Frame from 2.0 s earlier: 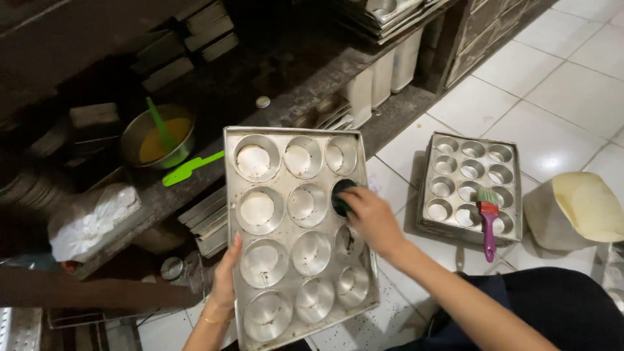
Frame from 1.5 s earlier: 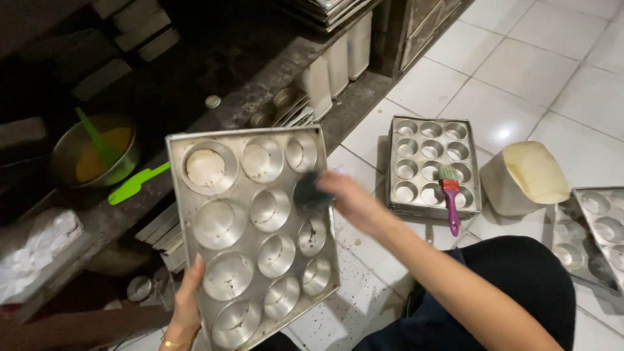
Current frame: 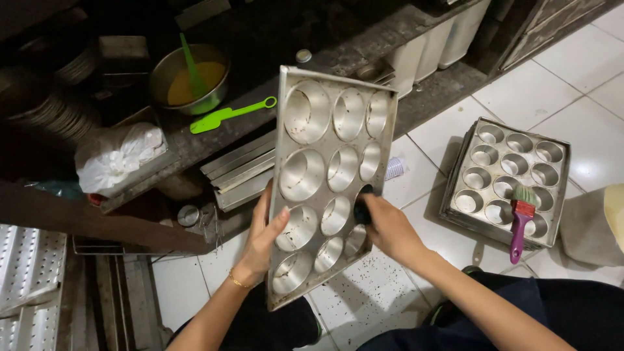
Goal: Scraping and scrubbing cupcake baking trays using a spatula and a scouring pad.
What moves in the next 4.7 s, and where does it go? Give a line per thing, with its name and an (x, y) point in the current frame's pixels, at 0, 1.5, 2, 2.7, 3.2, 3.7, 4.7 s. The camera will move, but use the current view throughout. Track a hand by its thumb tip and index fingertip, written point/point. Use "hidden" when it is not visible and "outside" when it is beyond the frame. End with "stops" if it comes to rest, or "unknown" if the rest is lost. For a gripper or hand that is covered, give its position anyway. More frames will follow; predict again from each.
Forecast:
metal twelve-cup cupcake tray: (327, 183) (290, 164) (295, 168) (285, 160) (283, 152) (294, 158) (308, 173)
dark green scouring pad: (363, 208) (365, 213) (348, 217) (349, 221) (322, 229) (372, 158) (380, 184)
left hand: (284, 207)/(281, 173) (231, 181)/(258, 167) (244, 187)/(263, 178) (231, 186)/(257, 171) (235, 187)/(262, 175) (240, 189)/(272, 176) (253, 201)/(271, 187)
right hand: (371, 221)/(362, 198) (372, 222)/(366, 202) (367, 240)/(344, 219) (370, 241)/(356, 236) (352, 244)/(338, 239) (386, 177)/(377, 155) (396, 201)/(391, 176)

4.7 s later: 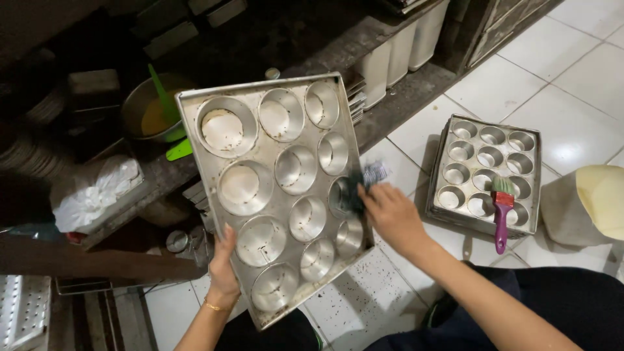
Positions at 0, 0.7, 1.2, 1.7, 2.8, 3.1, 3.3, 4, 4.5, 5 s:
metal twelve-cup cupcake tray: (281, 193) (280, 197) (310, 204) (309, 205) (349, 223) (322, 211) (304, 206) (345, 227) (342, 192) (278, 235)
dark green scouring pad: (353, 194) (344, 197) (326, 185) (359, 175) (320, 168) (333, 214) (421, 166) (431, 170) (373, 166) hidden
left hand: (228, 228)/(247, 211) (221, 216)/(252, 205) (256, 216)/(288, 203) (258, 225)/(281, 211) (305, 234)/(298, 211) (277, 217)/(297, 208) (279, 209)/(280, 193) (346, 271)/(360, 240) (338, 234)/(332, 197) (221, 242)/(248, 237)
right hand: (371, 209)/(362, 185) (374, 213)/(359, 191) (344, 205)/(331, 179) (375, 183)/(363, 167) (333, 189)/(314, 157) (359, 202)/(335, 192) (438, 159)/(418, 148) (455, 163)/(436, 155) (385, 154)/(385, 135) (223, 107)/(220, 93)

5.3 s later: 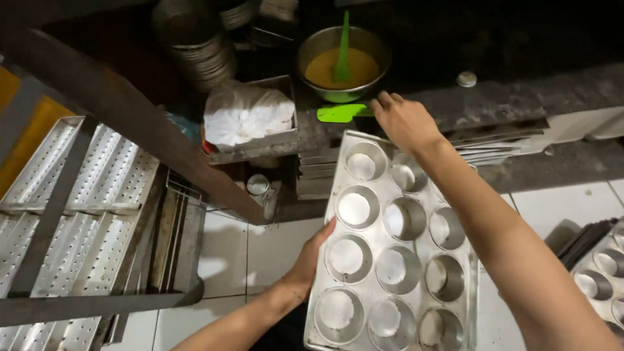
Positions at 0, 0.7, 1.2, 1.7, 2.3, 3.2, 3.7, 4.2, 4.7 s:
metal twelve-cup cupcake tray: (395, 249) (412, 241) (421, 254) (424, 253) (428, 256) (426, 243) (425, 252) (433, 252) (558, 180)
lime green spatula with loop handle: (353, 112) (554, 237) (483, 299) (468, 298) (470, 306) (504, 317) (470, 305) (535, 277) outside
left hand: (334, 223)/(360, 229) (343, 213)/(370, 214) (378, 216)/(405, 224) (381, 227)/(403, 223) (396, 242)/(400, 220) (371, 222)/(393, 219) (382, 234)/(388, 212) (391, 196)/(416, 201) (390, 221)/(414, 205)
right hand: (386, 120)/(379, 108) (596, 244)/(606, 240) (524, 310)/(520, 305) (518, 311)/(498, 293) (501, 327)/(487, 304) outside/(531, 314) (512, 317)/(499, 303) (516, 293)/(503, 297) (575, 272)/(562, 271)

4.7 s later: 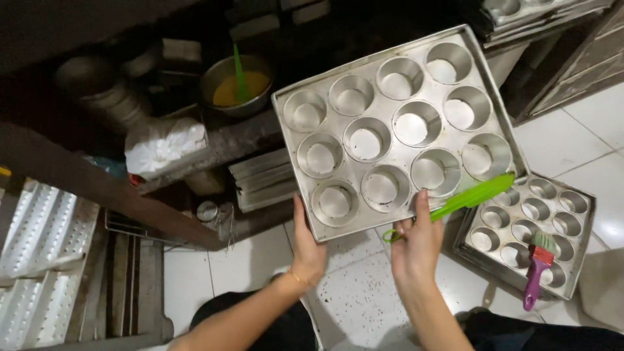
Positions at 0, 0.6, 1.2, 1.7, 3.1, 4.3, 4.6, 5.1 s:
metal twelve-cup cupcake tray: (395, 132) (344, 128) (358, 178) (354, 175) (359, 165) (358, 143) (359, 144) (344, 146)
lime green spatula with loop handle: (458, 203) (370, 209) (327, 217) (323, 210) (332, 204) (347, 212) (337, 211) (356, 224)
left hand: (293, 199)/(316, 184) (231, 165)/(257, 142) (241, 176)/(259, 163) (233, 174)/(246, 166) (224, 180)/(246, 163) (222, 181)/(241, 161) (228, 185)/(248, 162) (207, 182)/(234, 154)
right hand: (425, 194)/(420, 196) (371, 228)/(355, 227) (350, 243)/(356, 230) (372, 232)/(352, 208) (378, 230)/(366, 206) (371, 236)/(375, 222) (355, 228)/(356, 221) (381, 250)/(386, 240)

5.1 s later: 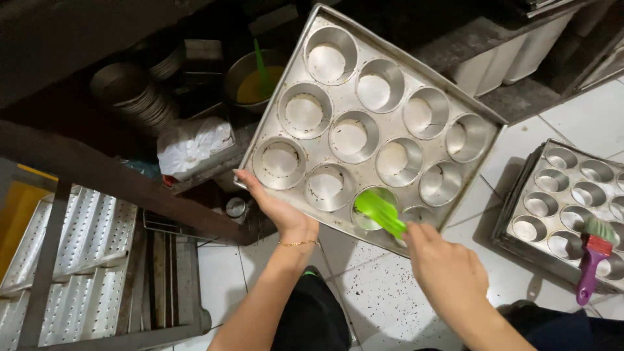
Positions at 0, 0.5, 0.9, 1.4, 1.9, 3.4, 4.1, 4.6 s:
metal twelve-cup cupcake tray: (371, 137) (369, 140) (383, 157) (392, 189) (411, 243) (377, 234) (374, 216) (349, 241)
lime green spatula with loop handle: (384, 215) (384, 224) (413, 239) (418, 230) (395, 177) (394, 96) (294, 127) (306, 120)
left hand: (237, 176)/(261, 148) (251, 174)/(253, 162) (274, 177)/(283, 160) (327, 184)/(336, 159) (348, 181)/(356, 178) (308, 209)/(318, 201) (296, 201)/(310, 208) (271, 233)/(289, 233)
right hand: (411, 242)/(415, 232) (429, 244)/(414, 227) (456, 258)/(451, 243) (456, 247)/(445, 230) (409, 186)/(397, 169) (409, 119)/(405, 119) (322, 118)/(303, 104) (356, 63)/(360, 64)

